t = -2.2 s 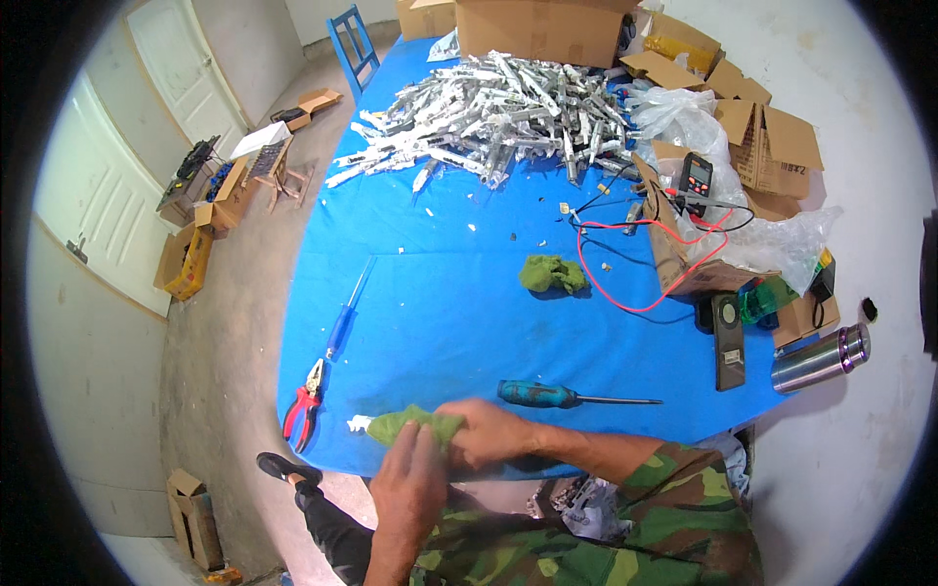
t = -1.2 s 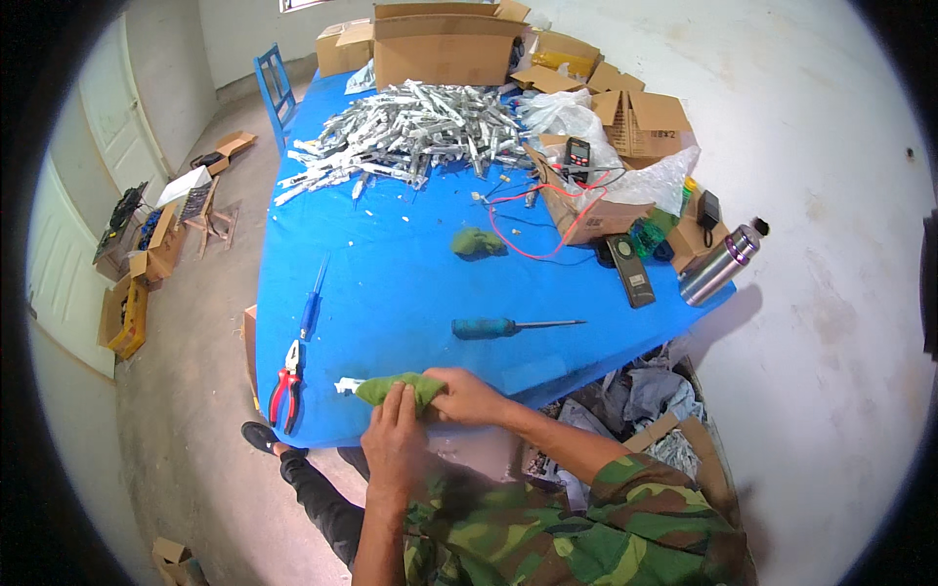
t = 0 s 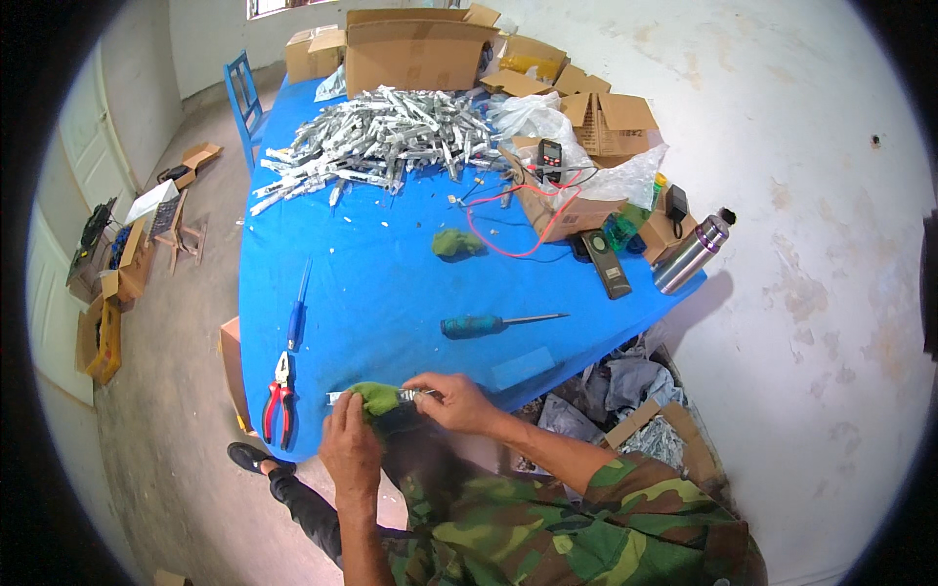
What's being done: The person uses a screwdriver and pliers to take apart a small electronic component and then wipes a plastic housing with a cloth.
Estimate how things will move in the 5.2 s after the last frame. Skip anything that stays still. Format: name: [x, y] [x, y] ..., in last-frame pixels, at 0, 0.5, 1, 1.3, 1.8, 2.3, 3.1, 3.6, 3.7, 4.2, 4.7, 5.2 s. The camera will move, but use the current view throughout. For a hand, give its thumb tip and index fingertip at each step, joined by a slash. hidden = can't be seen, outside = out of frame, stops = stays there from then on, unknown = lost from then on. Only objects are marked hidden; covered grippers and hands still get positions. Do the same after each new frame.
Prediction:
green cloth: [372, 397] [398, 392] [380, 398] [352, 402] [391, 390] [368, 392] [342, 404] [393, 389] [380, 393] [359, 402] [382, 400] [362, 395]
long white plastic housing: [402, 396] [347, 407] [337, 407] [381, 396] [341, 407] [389, 396] [373, 400] [338, 409] [333, 409] [382, 402] [340, 414] [381, 405]
left hand: [358, 424]/[356, 397] [404, 417]/[400, 389] [370, 423]/[375, 396] [338, 426]/[341, 400] [391, 417]/[398, 386] [349, 423]/[351, 389] [330, 431]/[327, 401] [394, 422]/[395, 389] [377, 426]/[377, 391] [347, 430]/[343, 395] [371, 431]/[373, 396] [349, 425]/[347, 394]

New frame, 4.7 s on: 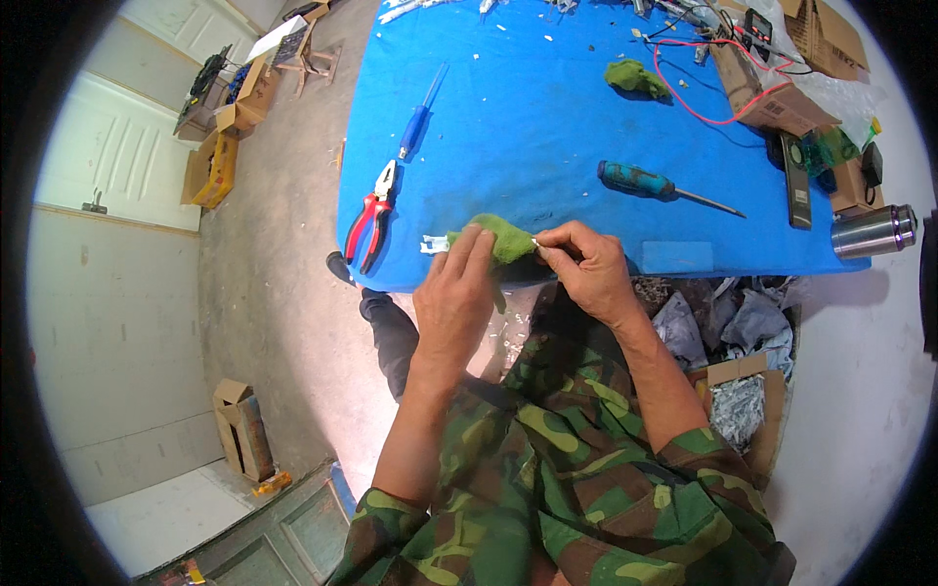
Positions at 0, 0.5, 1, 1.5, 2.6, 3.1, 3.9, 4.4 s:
green cloth: [497, 239] [473, 228] [506, 238] [466, 243] [490, 239] [478, 244] [488, 242] [480, 240]
long white plastic housing: [440, 245] [493, 245] [435, 245] [499, 246] [435, 254] [509, 257] stops
left hand: [472, 274]/[487, 232] [446, 261]/[453, 223] [479, 273]/[497, 234] [446, 272]/[449, 235] [471, 275]/[480, 236] [456, 280]/[464, 248] [467, 277]/[477, 242] [468, 275]/[470, 240]
right hand: [543, 251]/[543, 240] [542, 251]/[542, 240] [547, 253]/[545, 243] [543, 252]/[544, 246] [546, 264]/[544, 259] [541, 263]/[541, 262] [543, 266]/[542, 263] [540, 264]/[540, 241]

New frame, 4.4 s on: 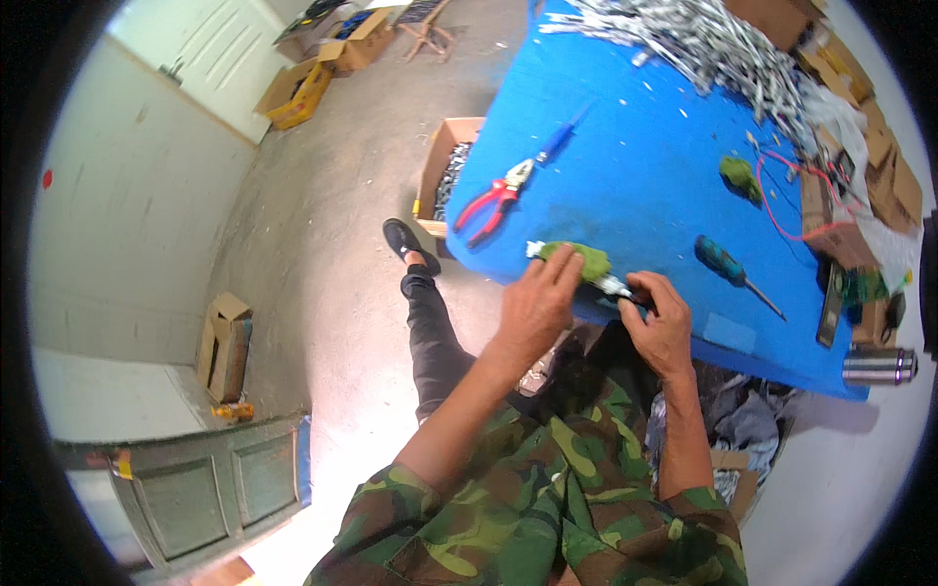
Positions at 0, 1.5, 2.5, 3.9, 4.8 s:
green cloth: [583, 261] [590, 263] [598, 278] [596, 274] [601, 269]
long white plastic housing: [608, 284] [635, 283] [551, 258] stops
left hand: [560, 287]/[576, 258] [582, 297]/[587, 259] [584, 313]/[605, 278] [563, 289]/[584, 262] [582, 285]/[590, 267]
right hand: [626, 301]/[633, 281] [645, 298]/[648, 285] [630, 304]/[631, 286] [620, 302]/[624, 288] [621, 295]/[621, 286]

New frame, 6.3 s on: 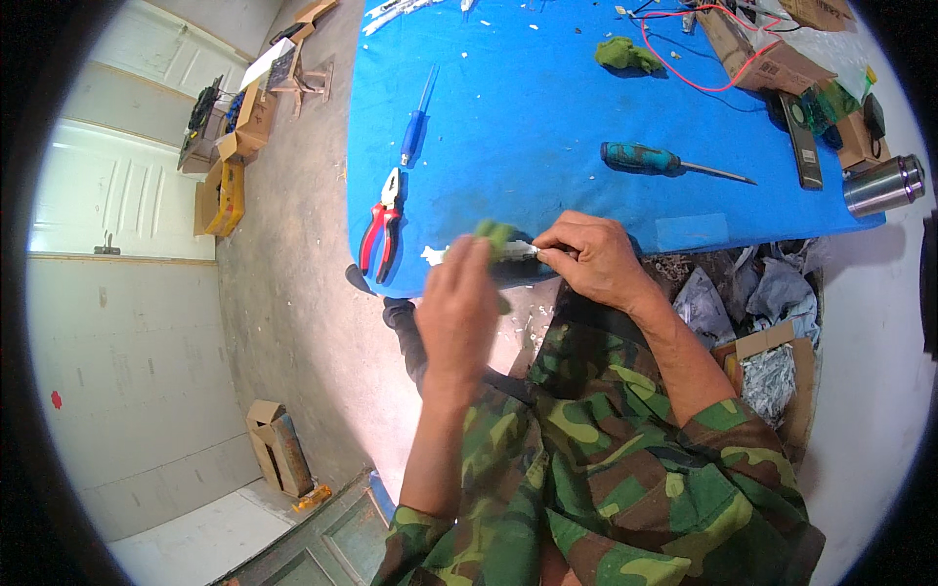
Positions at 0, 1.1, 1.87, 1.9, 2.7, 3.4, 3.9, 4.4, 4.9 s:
green cloth: [494, 239] [515, 245] [461, 245] [461, 245] [468, 244] [512, 240] [459, 245] [511, 244] [502, 239]
long white plastic housing: [510, 251] [464, 255] [487, 252] [487, 252] [494, 253] [466, 254] [488, 251] [462, 253] [457, 252]
left hand: [474, 275]/[482, 240] [498, 276]/[502, 248] [444, 276]/[446, 245] [448, 275]/[450, 244] [449, 279]/[450, 247] [492, 279]/[498, 247] [448, 279]/[447, 247] [486, 282]/[491, 249] [486, 277]/[487, 244]

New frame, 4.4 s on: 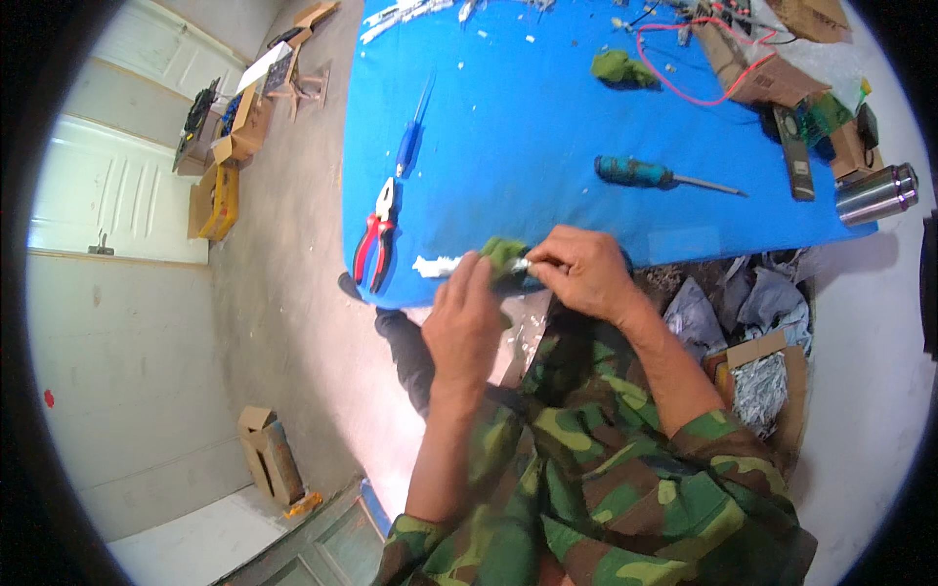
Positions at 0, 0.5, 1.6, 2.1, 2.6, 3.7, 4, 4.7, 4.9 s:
green cloth: [503, 256] [494, 251] [520, 255] [474, 256] [513, 262] [499, 255] [472, 255] [493, 244] [467, 242]
long white plastic housing: [454, 265] [449, 264] [475, 261] [494, 263] [468, 264] [453, 256] [496, 258] [450, 243] [488, 254]
left hand: [478, 294]/[483, 261] [478, 289]/[480, 257] [509, 292]/[513, 262] [455, 288]/[456, 262] [494, 295]/[502, 265] [474, 288]/[482, 256] [444, 280]/[451, 249] [466, 278]/[474, 246] [443, 269]/[447, 239]

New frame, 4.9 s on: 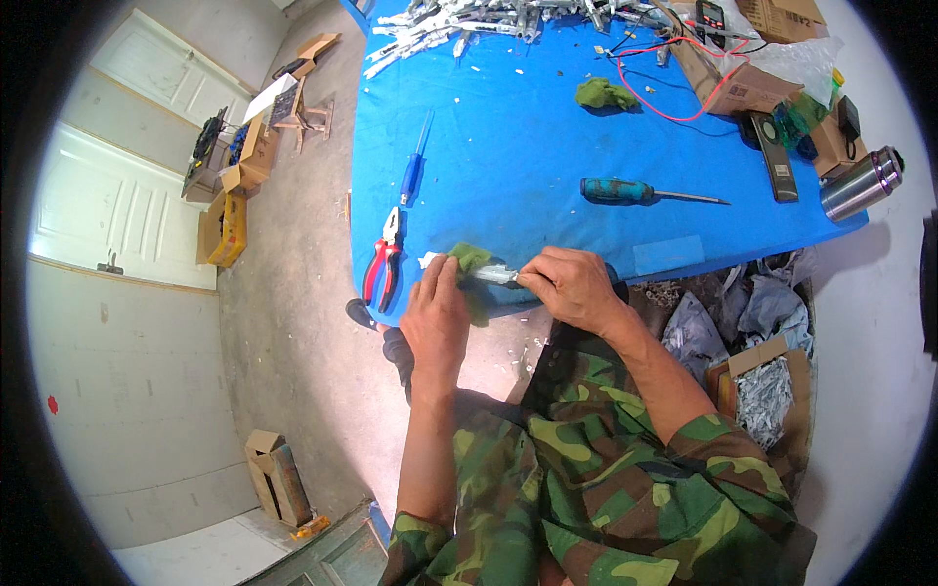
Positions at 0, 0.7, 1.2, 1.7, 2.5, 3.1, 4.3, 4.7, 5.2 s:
green cloth: [469, 262] [486, 266] [506, 266] [465, 261] [446, 256] [474, 251] [480, 258] [496, 251] [498, 252]
long white plastic housing: [488, 272] [447, 262] [467, 261] [488, 265] [485, 259] [497, 256] [455, 242] [466, 242] [451, 237]
left hand: [448, 288]/[451, 260] [464, 298]/[469, 268] [495, 303]/[502, 268] [440, 290]/[446, 259] [426, 279]/[431, 248] [458, 282]/[463, 247] [465, 267]/[464, 254] [486, 263]/[481, 247] [485, 249]/[480, 243]
right hand: [525, 277]/[533, 278] [524, 277]/[534, 276] [527, 272]/[535, 271] [526, 271]/[534, 274] [514, 261]/[521, 270] [516, 257]/[524, 268] [532, 264]/[529, 264] stops

